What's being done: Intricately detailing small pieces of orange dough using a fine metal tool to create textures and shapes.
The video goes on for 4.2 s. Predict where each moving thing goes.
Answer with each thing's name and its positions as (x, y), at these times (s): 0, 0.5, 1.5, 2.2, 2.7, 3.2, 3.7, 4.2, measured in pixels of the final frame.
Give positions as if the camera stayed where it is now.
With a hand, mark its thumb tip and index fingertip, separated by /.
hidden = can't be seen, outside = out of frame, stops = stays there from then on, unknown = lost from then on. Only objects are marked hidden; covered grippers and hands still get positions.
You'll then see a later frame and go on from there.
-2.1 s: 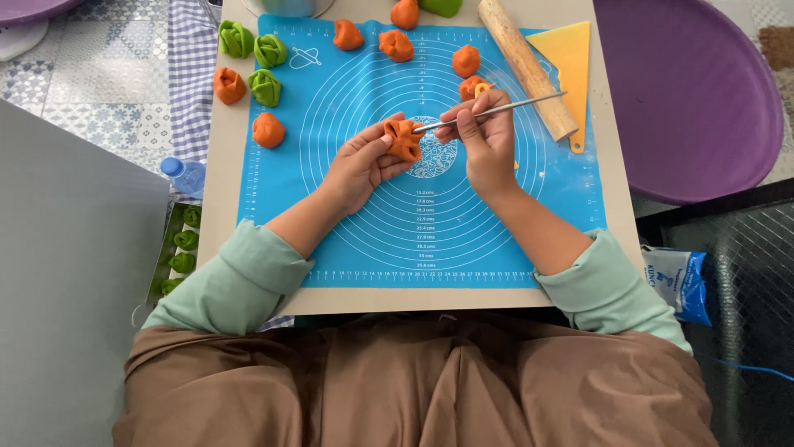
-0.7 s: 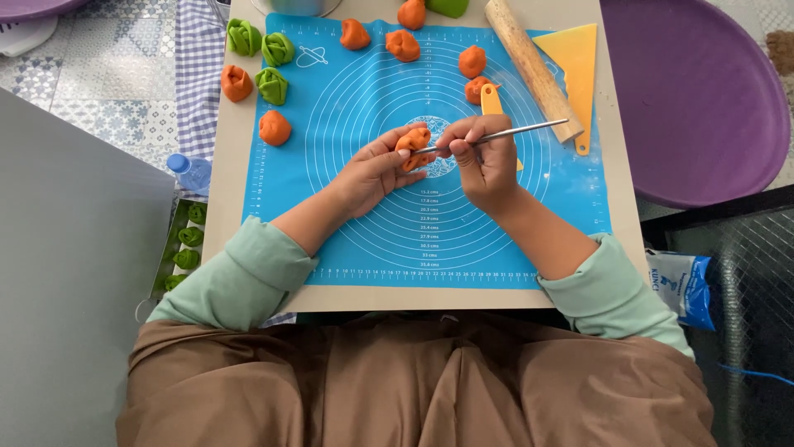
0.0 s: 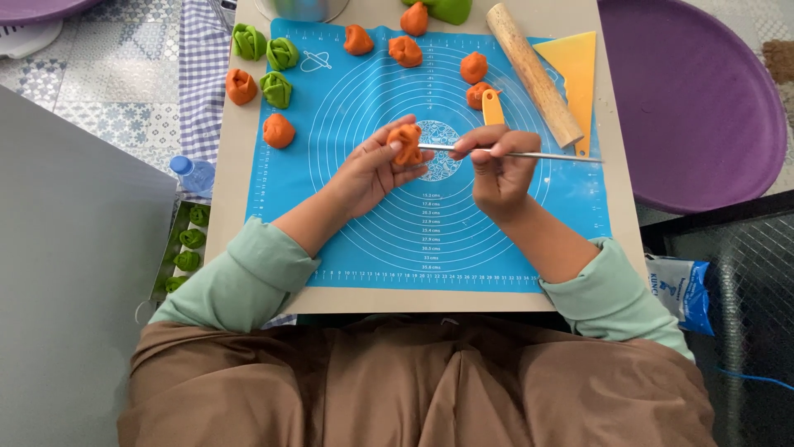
thin metal sculpting tool: (510, 154) (490, 152) (484, 169) (492, 165) (483, 178) (492, 174) (479, 174) (469, 183)
left hand: (398, 146)/(415, 117) (404, 147)/(423, 122) (398, 140)/(421, 119) (404, 145)/(427, 125) (397, 141)/(417, 118) (404, 146)/(428, 132) (403, 143)/(409, 121) (403, 145)/(409, 125)
right hand: (479, 150)/(493, 149) (458, 151)/(469, 153) (450, 166)/(463, 167) (457, 161)/(468, 163) (445, 173)/(458, 175) (454, 170)/(467, 171) (443, 172)/(456, 172) (439, 175)/(451, 178)

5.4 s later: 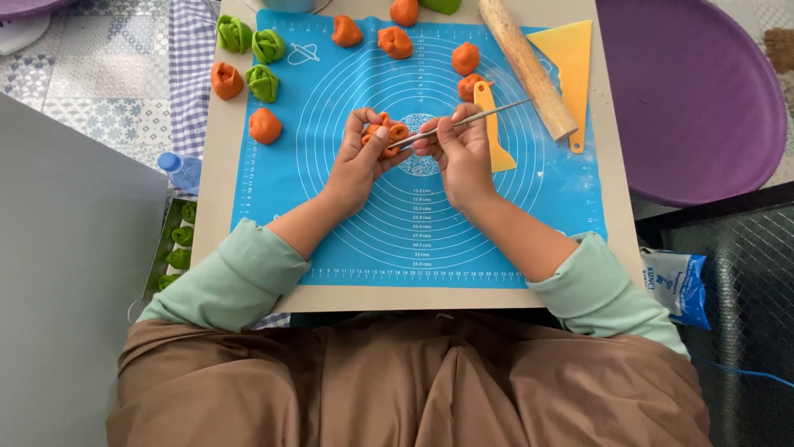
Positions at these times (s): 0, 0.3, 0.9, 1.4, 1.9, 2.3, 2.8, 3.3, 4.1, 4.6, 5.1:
orange dough piece: (386, 137) (396, 136) (393, 136) (400, 133) (409, 149) (403, 155) (402, 172) (381, 145) (390, 156) (404, 165) (396, 168)
thin metal sculpting tool: (459, 123) (480, 114) (488, 127) (458, 154) (462, 139) (474, 137) (456, 146) (476, 159) (468, 167) (463, 168) (473, 170)
left hand: (382, 131)/(379, 120) (386, 131)/(392, 106) (379, 126)/(387, 119) (396, 139)/(396, 115) (412, 155)/(420, 127) (414, 172)/(404, 134) (422, 191)/(423, 163) (400, 161)/(383, 105) (415, 179)/(397, 138) (421, 180)/(418, 152) (417, 178)/(405, 157)
right hand: (447, 117)/(452, 121) (456, 115)/(468, 119) (460, 131)/(467, 129) (421, 155)/(431, 161) (431, 149)/(440, 150) (440, 150)/(451, 144) (425, 158)/(435, 157) (436, 167)/(449, 163) (432, 171)/(446, 171) (424, 171)/(435, 175) (430, 179)/(447, 174)

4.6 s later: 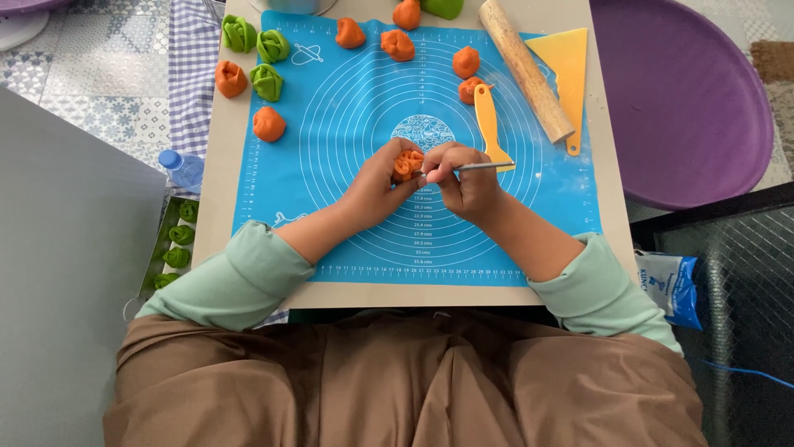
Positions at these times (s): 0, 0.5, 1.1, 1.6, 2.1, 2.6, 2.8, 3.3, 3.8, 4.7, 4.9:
orange dough piece: (407, 165) (398, 168) (399, 165) (403, 171) (403, 177) (391, 178) (383, 163) (386, 145) (396, 147) (415, 151) (409, 145)
thin metal sculpting tool: (465, 168) (465, 173) (472, 151) (450, 178) (483, 166) (474, 154) (453, 144) (433, 153) (414, 161) stops
left hand: (423, 179)/(420, 152) (420, 177)/(408, 157) (408, 172)/(412, 155) (415, 175)/(425, 137) (425, 177)/(430, 148) (400, 135)/(399, 177) (380, 123)/(389, 161) (366, 116)/(398, 132) (368, 131)/(451, 172) (411, 153)/(404, 160) (408, 150)/(394, 158)
right hand: (427, 170)/(438, 174) (434, 177)/(450, 173) (435, 152)/(448, 153) (427, 173)/(444, 173) (436, 163)/(446, 166) (459, 151)/(472, 148) (448, 139)/(459, 134) (457, 108)/(471, 70) (420, 177)/(428, 173) (493, 129)/(477, 111) (757, 243)/(750, 226)

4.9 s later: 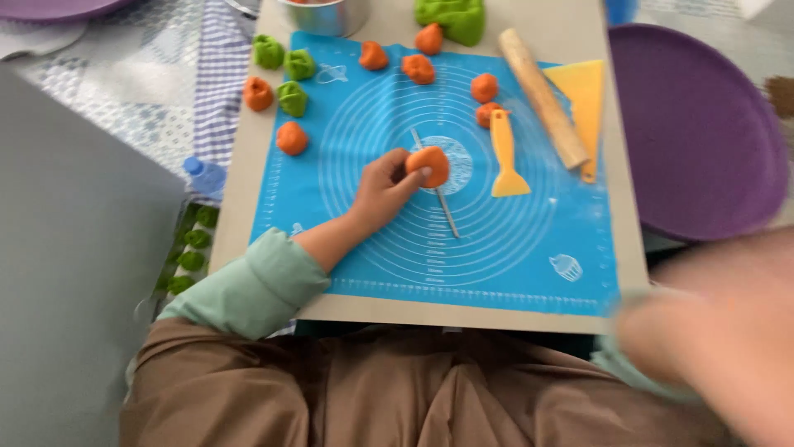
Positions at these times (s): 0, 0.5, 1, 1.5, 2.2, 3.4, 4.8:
orange dough piece: (428, 166) (427, 175) (440, 178) (374, 125) (407, 168) (391, 189) (442, 164)
left hand: (426, 171)/(412, 178) (430, 176)/(417, 181) (435, 177)/(428, 181) (369, 131)/(371, 142) (399, 139)/(399, 136) (378, 133)/(396, 178) (440, 163)/(434, 173)
right hand: (776, 282)/(769, 265) (650, 267)/(631, 237) (501, 223)/(503, 187) (389, 198)/(399, 182) (396, 177)/(415, 192) (379, 212)/(405, 205) (459, 134)/(451, 135)

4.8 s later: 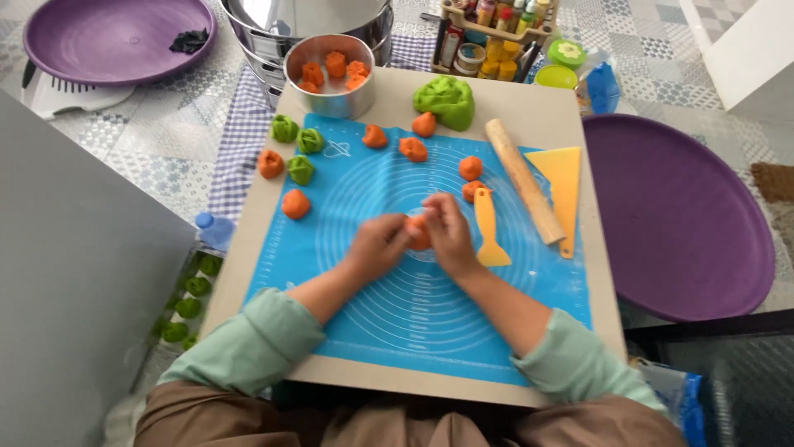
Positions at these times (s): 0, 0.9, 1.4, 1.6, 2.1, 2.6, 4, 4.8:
orange dough piece: (418, 232) (391, 243) (415, 241) (418, 241) (408, 241) (404, 224) hidden hidden
left hand: (414, 231)/(411, 239) (398, 251)/(392, 241) (411, 253)/(402, 246) (415, 251)/(407, 244) (403, 248)/(395, 242) (398, 232)/(391, 231) (375, 213)/(390, 217) (367, 198)/(371, 230)
right hand: (433, 207)/(428, 207) (404, 229)/(402, 234) (576, 179)/(578, 183) (575, 195)/(589, 218) (582, 211)/(589, 232) (489, 185)/(500, 185) (373, 237)/(380, 217) (364, 248)/(373, 229)

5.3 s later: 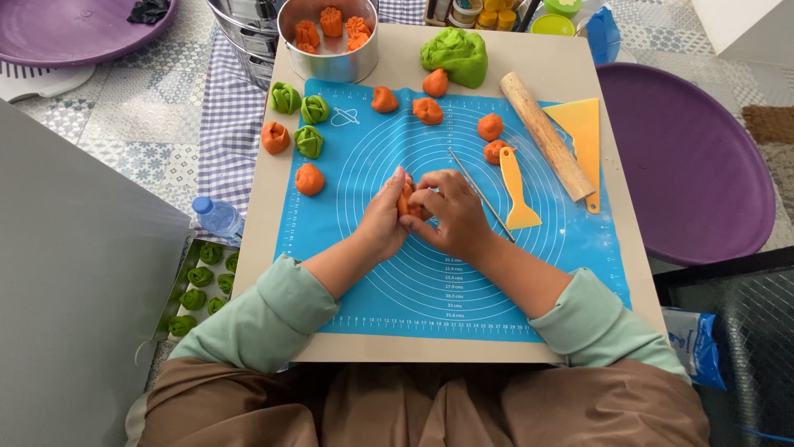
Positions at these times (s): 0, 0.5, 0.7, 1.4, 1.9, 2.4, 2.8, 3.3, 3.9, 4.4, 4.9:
orange dough piece: (407, 201) (407, 204) (415, 201) (417, 211) (422, 201) (426, 192) (421, 196) (424, 191) (425, 203) (419, 198) (421, 215)
left hand: (399, 167)/(410, 183) (401, 166)/(420, 192) (404, 168)/(430, 197) (403, 176)/(441, 180) (420, 183)/(429, 167) (421, 188)/(429, 164) (427, 195)/(405, 150) (413, 176)/(428, 183) (445, 200)/(442, 203) (417, 180)/(436, 189) (445, 209)/(443, 199)
right hand: (398, 217)/(411, 203) (402, 220)/(413, 217) (406, 222)/(418, 202) (410, 208)/(416, 200) (412, 210)/(413, 185) (416, 197)/(419, 176) (416, 193)/(415, 184) (426, 187)/(416, 171) (425, 186)/(424, 192) (420, 195)/(417, 176) (427, 200)/(425, 177)

